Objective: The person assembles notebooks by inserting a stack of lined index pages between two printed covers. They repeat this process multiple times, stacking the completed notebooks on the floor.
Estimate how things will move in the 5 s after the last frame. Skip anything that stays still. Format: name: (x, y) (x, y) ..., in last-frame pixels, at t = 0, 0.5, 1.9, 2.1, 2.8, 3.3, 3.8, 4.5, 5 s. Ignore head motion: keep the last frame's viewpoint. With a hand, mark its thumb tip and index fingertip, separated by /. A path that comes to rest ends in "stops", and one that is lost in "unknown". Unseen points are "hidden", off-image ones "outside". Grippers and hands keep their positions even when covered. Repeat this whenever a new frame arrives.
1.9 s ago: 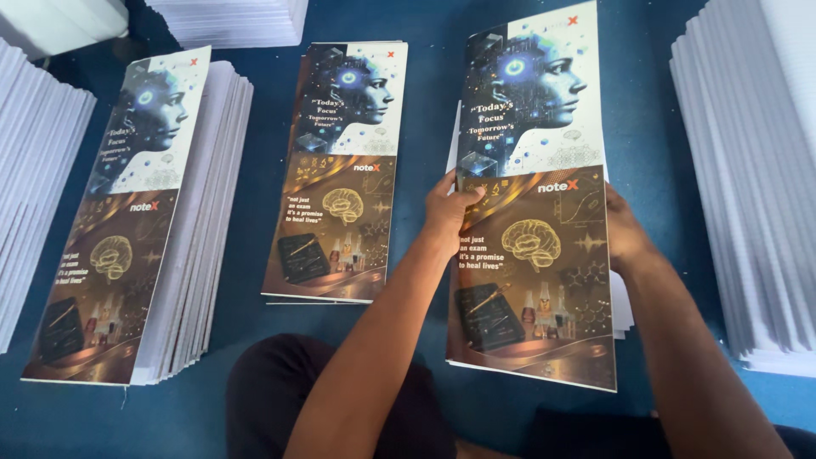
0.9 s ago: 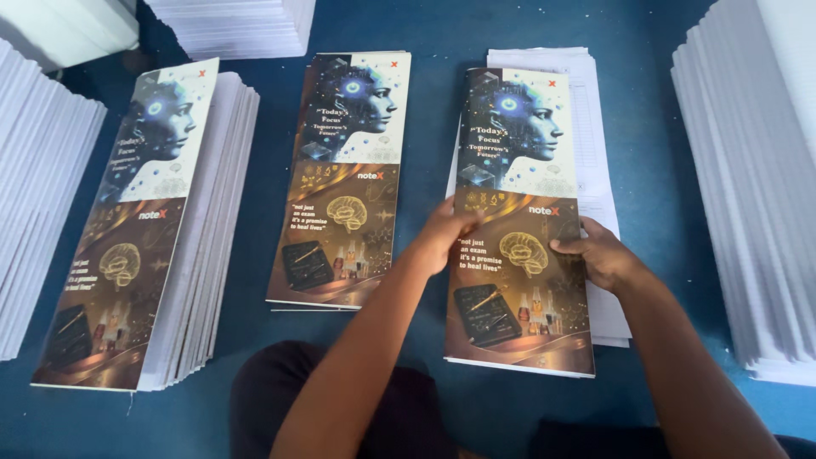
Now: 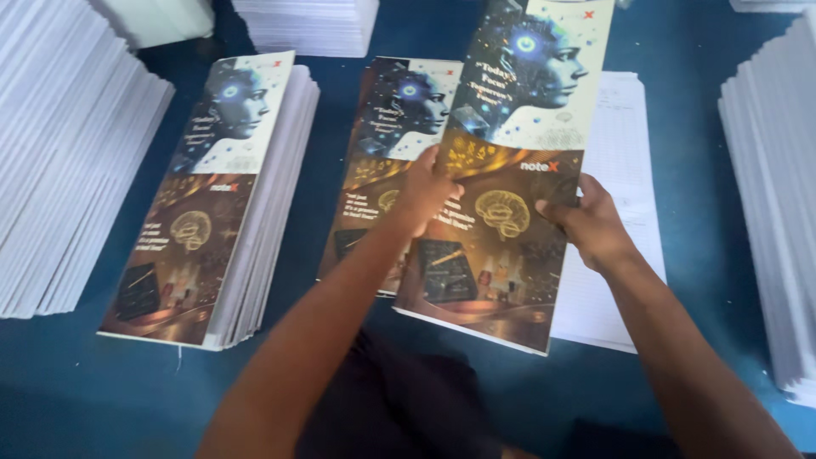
assembled notebook with printed cover: (507, 166) (350, 152) (233, 201) (233, 202) (234, 207) (231, 207) (244, 205) (193, 190) (193, 190)
left hand: (460, 190)/(449, 148) (341, 159)/(337, 125) (236, 206)/(232, 181) (234, 211)/(231, 186) (240, 218)/(237, 216) (238, 211)/(239, 215) (246, 204)/(231, 169) (315, 169)/(326, 163) (416, 209)/(426, 204)
right hand: (540, 205)/(550, 180) (424, 166)/(431, 140) (315, 226)/(316, 198) (314, 226)/(317, 202) (313, 232)/(332, 216) (317, 231)/(355, 208) (313, 231)/(340, 214) (400, 193)/(408, 163) (480, 218)/(491, 192)

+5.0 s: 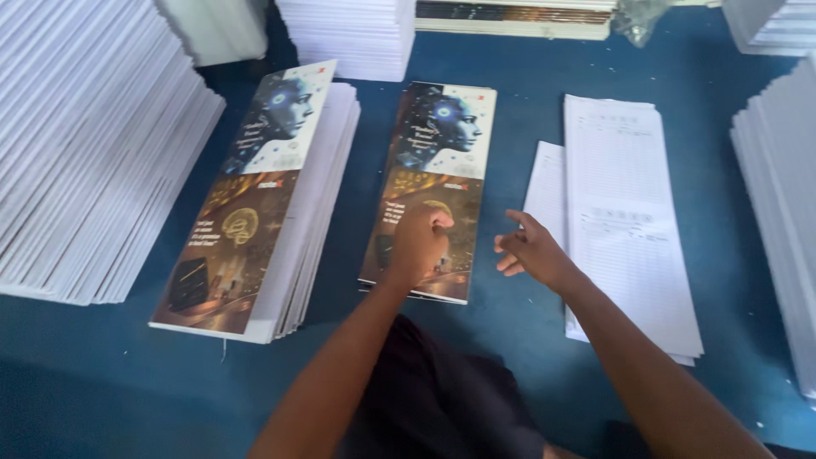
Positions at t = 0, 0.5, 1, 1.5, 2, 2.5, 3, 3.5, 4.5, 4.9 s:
left hand: (438, 227)/(448, 223) (501, 255)/(511, 251) (540, 303)/(546, 274) (558, 290)/(544, 254) (547, 282)/(538, 246) (533, 283)/(530, 284) (502, 297)/(508, 286) (550, 281)/(553, 272) (577, 274)/(577, 275) (573, 262)/(571, 263)
right hand: (500, 238)/(510, 214) (589, 274)/(602, 250) (630, 311)/(664, 299) (619, 321)/(648, 313) (621, 320)/(647, 313) (621, 319)/(646, 312) (634, 307)/(647, 302) (630, 282)/(630, 286) (598, 277)/(603, 287) (638, 284)/(642, 291)

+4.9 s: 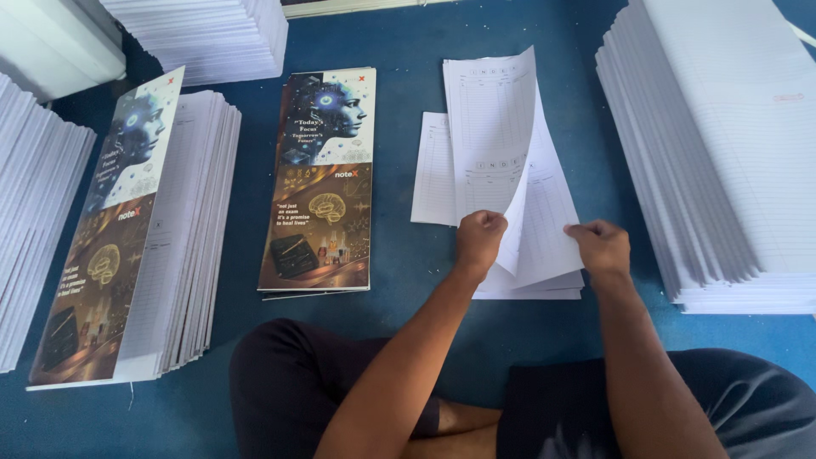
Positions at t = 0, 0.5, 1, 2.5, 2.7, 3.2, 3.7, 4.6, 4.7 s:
folded white index sheet: (510, 172) (504, 172) (510, 173) (486, 182) (487, 185) (482, 190) (481, 193) (474, 196) (474, 196)
left hand: (504, 221)/(504, 222) (519, 227)/(513, 232) (509, 217)/(505, 224) (392, 260)/(384, 245) (391, 262)/(387, 250) (392, 269)/(390, 269) (392, 258)/(381, 253) (497, 227)/(497, 221) (518, 227)/(518, 220)
right hand: (567, 229)/(574, 235) (552, 211)/(556, 217) (546, 244)/(558, 244) (589, 242)/(599, 240) (584, 253)/(597, 251) (587, 255)/(596, 251) (577, 252)/(602, 240) (678, 208)/(710, 170) (687, 209)/(713, 173)

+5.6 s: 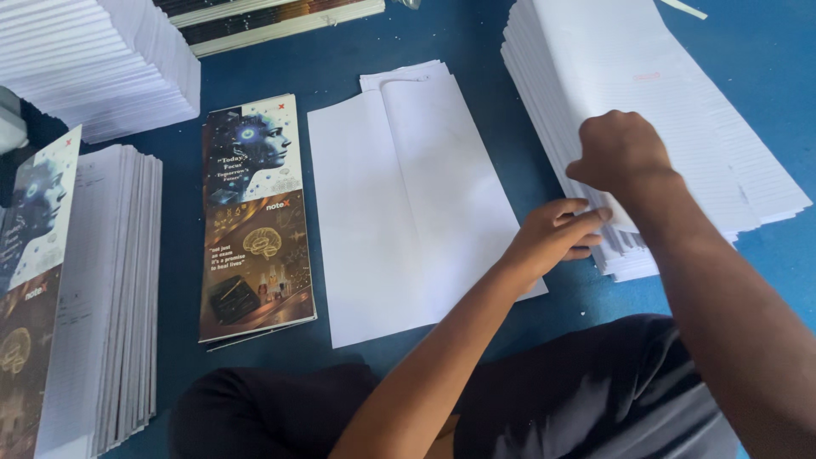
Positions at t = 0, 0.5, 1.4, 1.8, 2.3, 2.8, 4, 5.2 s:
folded white index sheet: (412, 204) (412, 204) (412, 204) (412, 204) (412, 204) (405, 210) (400, 192) (450, 183)
folded bundle of lined pages: (631, 102) (621, 107) (585, 117) (577, 126) (532, 138) (498, 162) (471, 169) (459, 179)
left hand: (603, 211)/(589, 209) (589, 201)/(593, 199) (517, 215)/(523, 211) (508, 219)/(515, 218) (356, 243)/(339, 239) (375, 271)/(335, 254) (414, 221)/(410, 195) (396, 190)/(409, 187)
right hand: (577, 170)/(601, 161) (551, 178)/(567, 175) (623, 139)/(643, 152) (613, 141)/(620, 134) (559, 156)/(563, 133) (525, 183)/(527, 163) (498, 191)/(498, 173) (489, 188)/(486, 176)

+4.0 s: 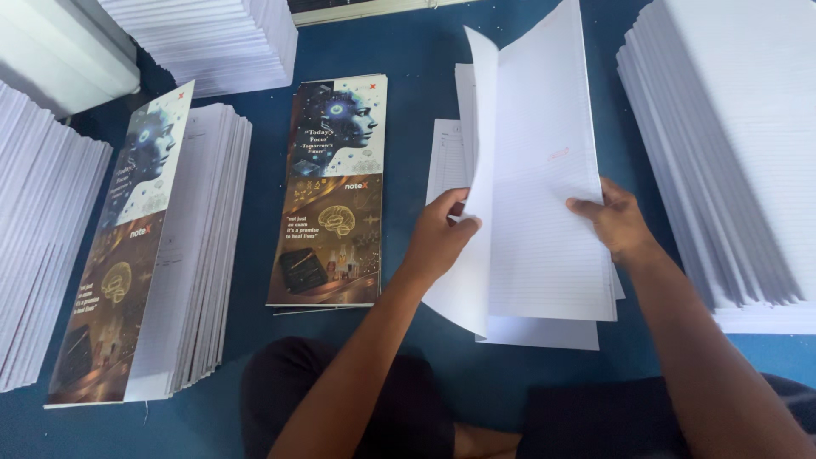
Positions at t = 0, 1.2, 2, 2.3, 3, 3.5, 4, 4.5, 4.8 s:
folded white index sheet: (477, 191) (529, 189) (524, 189) (523, 189) (515, 193) (511, 190) (508, 188) (505, 190) (499, 188)
folded bundle of lined pages: (546, 176) (530, 184) (526, 184) (524, 188) hidden hidden hidden hidden hidden
left hand: (479, 221)/(478, 193) (461, 185)/(473, 184) (460, 178)/(465, 185) (453, 173)/(457, 180) (455, 167)/(457, 178) (452, 159)/(456, 171) (448, 159)/(451, 170) stops
right hand: (570, 204)/(573, 185) (563, 199)/(560, 186) (560, 192)/(548, 192) (555, 203)/(549, 189) (547, 212)/(545, 192) (543, 210)/(540, 194) (541, 219)/(539, 196) (540, 220)/(539, 195) (537, 230)/(532, 211)

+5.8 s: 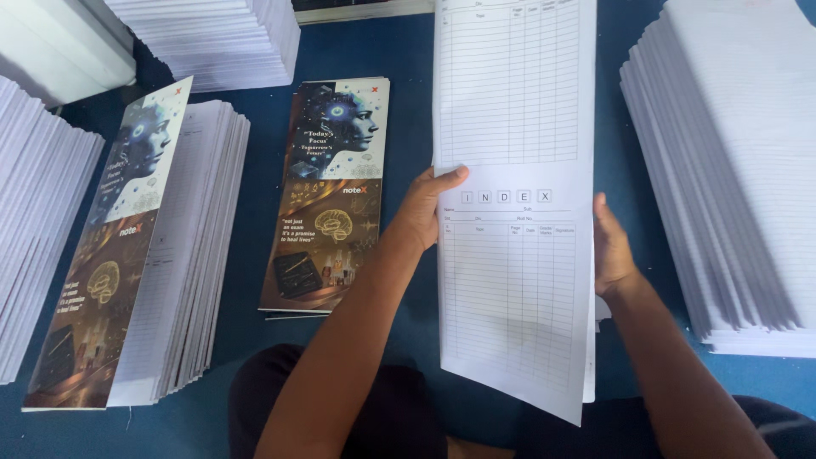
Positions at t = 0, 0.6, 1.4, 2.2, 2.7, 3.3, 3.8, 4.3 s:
folded white index sheet: (515, 204) (514, 213) (519, 236) (517, 233) (519, 229) stops
left hand: (463, 169)/(472, 164) (478, 187)/(478, 185) (476, 261)/(479, 262) (473, 259)/(474, 261) (478, 270)/(475, 264) (384, 233)/(356, 215) (403, 251)/(362, 229) (387, 235)/(375, 240)
right hand: (600, 195)/(555, 198) (540, 231)/(548, 216) (541, 246)/(549, 244) (538, 258)/(548, 257) (539, 250)/(546, 241) (543, 244)/(548, 236) stops

